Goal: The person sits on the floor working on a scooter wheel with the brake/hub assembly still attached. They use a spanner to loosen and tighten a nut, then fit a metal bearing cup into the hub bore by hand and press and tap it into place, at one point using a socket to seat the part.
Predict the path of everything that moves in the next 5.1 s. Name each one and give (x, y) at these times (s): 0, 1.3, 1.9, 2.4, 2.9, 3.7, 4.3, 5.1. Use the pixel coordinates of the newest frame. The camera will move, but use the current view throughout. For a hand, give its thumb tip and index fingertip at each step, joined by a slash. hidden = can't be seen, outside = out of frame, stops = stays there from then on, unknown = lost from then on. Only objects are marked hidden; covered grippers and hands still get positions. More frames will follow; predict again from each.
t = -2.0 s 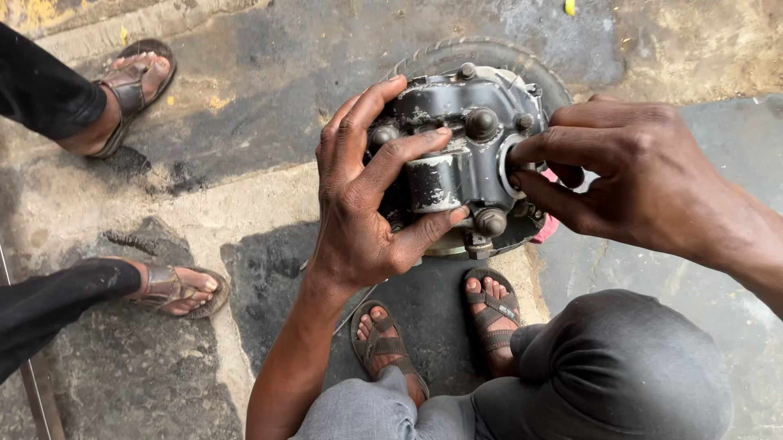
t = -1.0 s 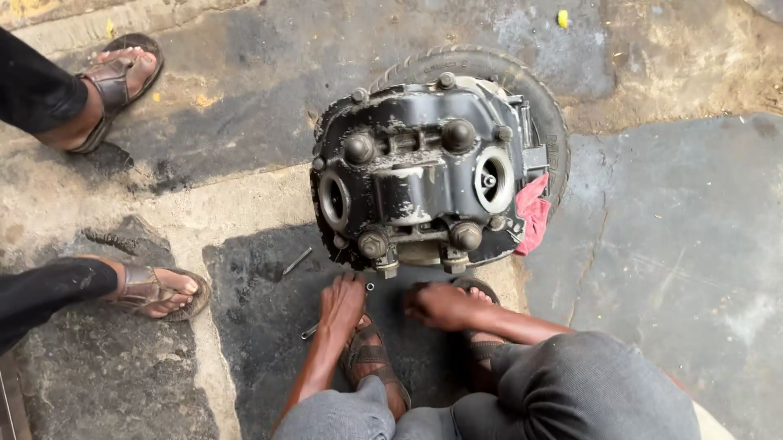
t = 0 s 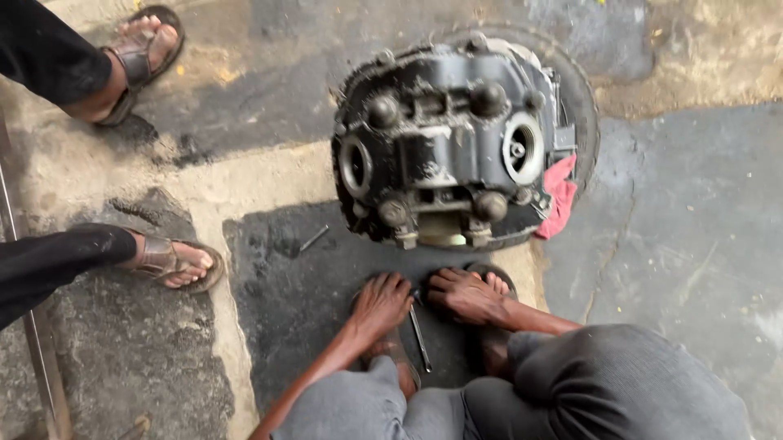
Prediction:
silver ring spanner: (418, 335) (461, 280) (690, 186) (684, 102) (674, 90) (686, 136) (707, 137) (650, 176)
black engine assembly: (443, 147) (443, 147) (495, 160) (485, 148) (498, 157) (495, 177) (497, 177) (487, 160)
left hand: (411, 296)/(406, 279) (492, 344)/(486, 333) (526, 155)/(513, 93) (500, 150)/(491, 99) (509, 228)/(525, 132) (479, 261)/(527, 112) (472, 249)/(522, 111) (469, 267)/(513, 93)
right hand: (451, 310)/(432, 297) (458, 279)/(451, 293) (673, 177)/(668, 183) (603, 157)/(606, 141) (584, 146)/(586, 126) (622, 200)/(629, 162) (623, 209)/(635, 171) (568, 193)/(554, 177)

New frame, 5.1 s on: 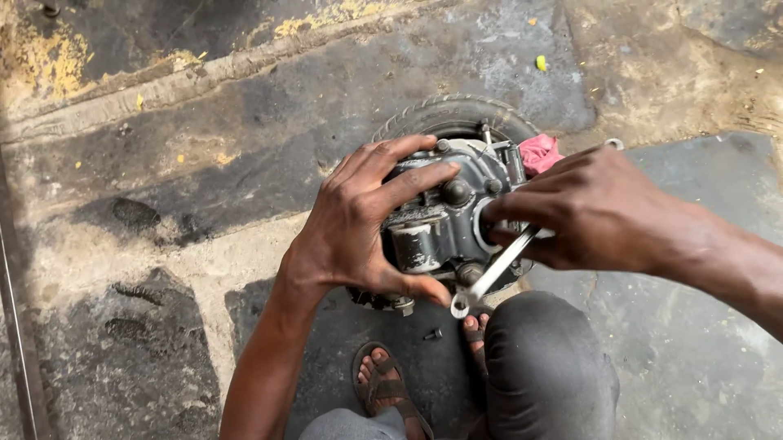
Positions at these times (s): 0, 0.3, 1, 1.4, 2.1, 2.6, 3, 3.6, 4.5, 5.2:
silver ring spanner: (526, 236) (533, 245) (536, 237) (533, 237) (513, 226) (291, 343) (382, 213) (373, 222) stops
black engine assembly: (443, 220) (443, 224) (445, 221) (445, 221) (445, 213) (414, 219) (400, 209) stops
left hand: (441, 307)/(450, 173) (440, 312)/(451, 174) (442, 313)/(449, 172) (446, 310)/(450, 171) (441, 289)/(439, 165) (410, 279)/(416, 239) (422, 243)/(382, 183) (424, 253)/(388, 196) stops
right hand: (512, 234)/(498, 223) (506, 240)/(494, 226) (508, 236)/(489, 217) (507, 231)/(493, 220) (498, 227)/(490, 219) (485, 246)/(464, 202) (476, 218)/(468, 198) stops

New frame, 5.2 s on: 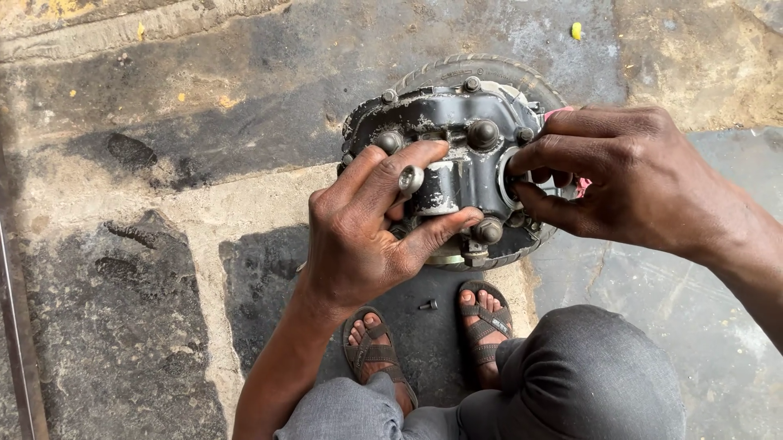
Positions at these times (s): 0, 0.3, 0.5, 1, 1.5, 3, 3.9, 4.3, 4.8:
black engine assembly: (447, 171) (450, 166) (448, 166) (447, 166) (448, 166) (466, 163) (459, 168) stops
right hand: (527, 189)/(522, 173) (528, 187)/(519, 166) (524, 189)/(517, 167) (525, 186)/(517, 164) (527, 186)/(518, 165) (535, 185)/(529, 177) (556, 184)/(568, 182) (541, 174)/(542, 164) (522, 175)/(534, 175)

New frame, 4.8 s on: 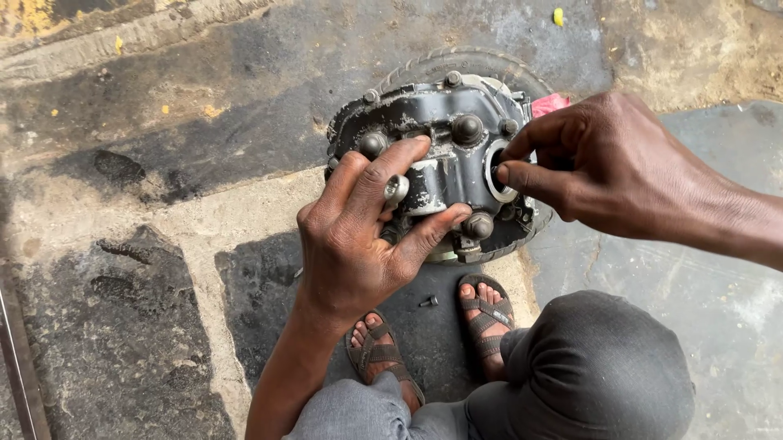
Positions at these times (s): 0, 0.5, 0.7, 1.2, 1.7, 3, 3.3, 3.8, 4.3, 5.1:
silver ring spanner: (394, 191) (398, 196) (397, 190) (396, 188) (391, 187) (391, 179) (393, 184) (381, 196) (378, 194) (375, 187)
black engine assembly: (434, 166) (434, 177) (433, 172) stops
left hand: (462, 218)/(418, 143) (458, 217)/(414, 148) (460, 219)/(416, 148) (459, 222)/(418, 149) (459, 223)/(421, 150) (452, 221)/(413, 147) (449, 222)/(411, 155) (452, 230)/(413, 158) (450, 226)/(415, 153) (449, 224)/(418, 152)
right hand: (502, 170)/(515, 169) (513, 202)/(502, 175) (513, 193)/(507, 166) (515, 187)/(509, 172) (516, 188)/(510, 170) (509, 188)/(501, 173) (514, 189)/(504, 175) (507, 191)/(504, 174) (506, 186)/(506, 174) (498, 192)/(496, 175)

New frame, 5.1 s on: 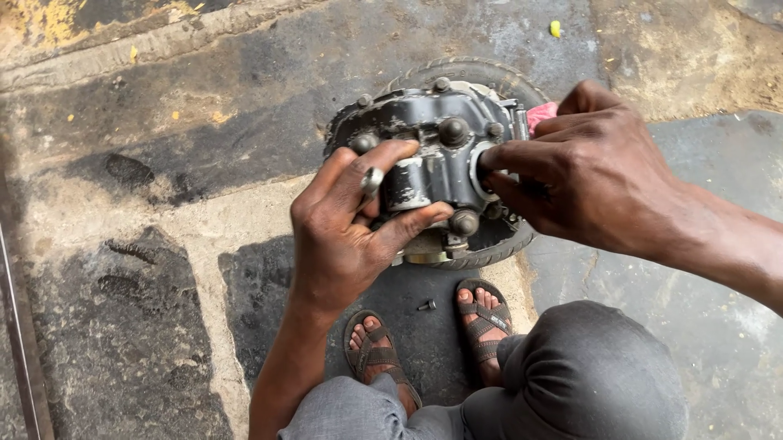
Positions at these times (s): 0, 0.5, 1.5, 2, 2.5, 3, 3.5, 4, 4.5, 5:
silver ring spanner: (371, 181) (327, 206) (347, 201) (339, 194) (334, 196) (290, 207) (320, 207) (321, 201) (317, 203) (315, 210)
black engine assembly: (422, 171) (394, 190) (386, 184) (367, 185) (361, 190) (365, 187) (424, 172) (443, 170) (444, 164) (447, 176)
left hand: (442, 217)/(411, 148) (346, 207)/(338, 187) (369, 206)/(359, 190) (368, 202)/(357, 183) (369, 202)/(358, 184) (306, 220)/(311, 210) (361, 199)/(356, 190) (365, 205)/(351, 193) (363, 202)/(349, 194) (369, 211)/(358, 201)
right hand: (489, 188)/(487, 172) (408, 272)/(377, 135) (375, 249)/(397, 197) (373, 246)/(397, 201) (381, 253)/(396, 202) (373, 233)/(397, 196) (494, 169)/(500, 132) (542, 177)/(533, 155) (549, 182)/(536, 153) (550, 189)/(543, 166)

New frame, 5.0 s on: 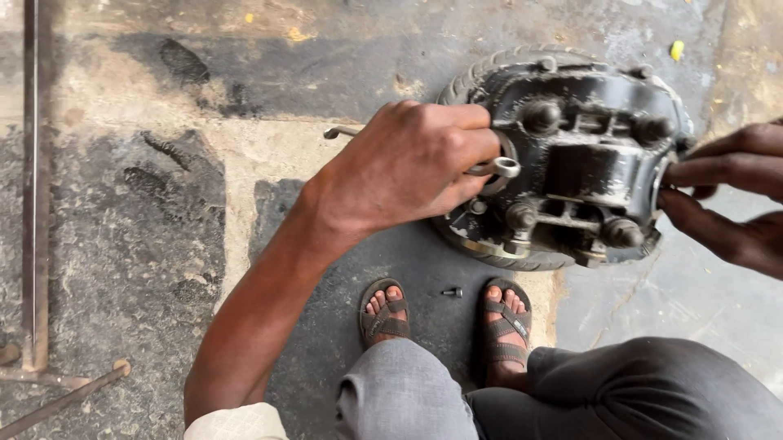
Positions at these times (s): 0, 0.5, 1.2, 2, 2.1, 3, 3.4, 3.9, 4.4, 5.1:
silver ring spanner: (428, 154) (423, 147) (426, 146) (433, 142) (432, 141) (435, 142) (397, 148) (459, 156) (411, 155) (414, 114)
black engine assembly: (575, 161) (577, 157) (576, 155) (578, 154) (576, 153) (575, 150) (569, 153) (560, 154) (564, 152) (568, 154)
left hand: (488, 173)/(482, 159) (491, 175)/(486, 153) (488, 174)/(486, 150) (493, 160)/(484, 150) (492, 162)/(484, 148) (482, 158)/(477, 138) (412, 169)/(404, 164) (475, 151)/(449, 189) (487, 175)/(453, 184) (496, 150)/(446, 142)
right hand: (665, 206)/(670, 182) (670, 212)/(666, 205) (668, 207)/(661, 202) (656, 191)/(665, 162) (655, 186)/(664, 160) (657, 180)/(663, 165) (541, 239)/(564, 109) (533, 199)/(570, 137) (558, 148)/(591, 121) (542, 169)/(576, 139)

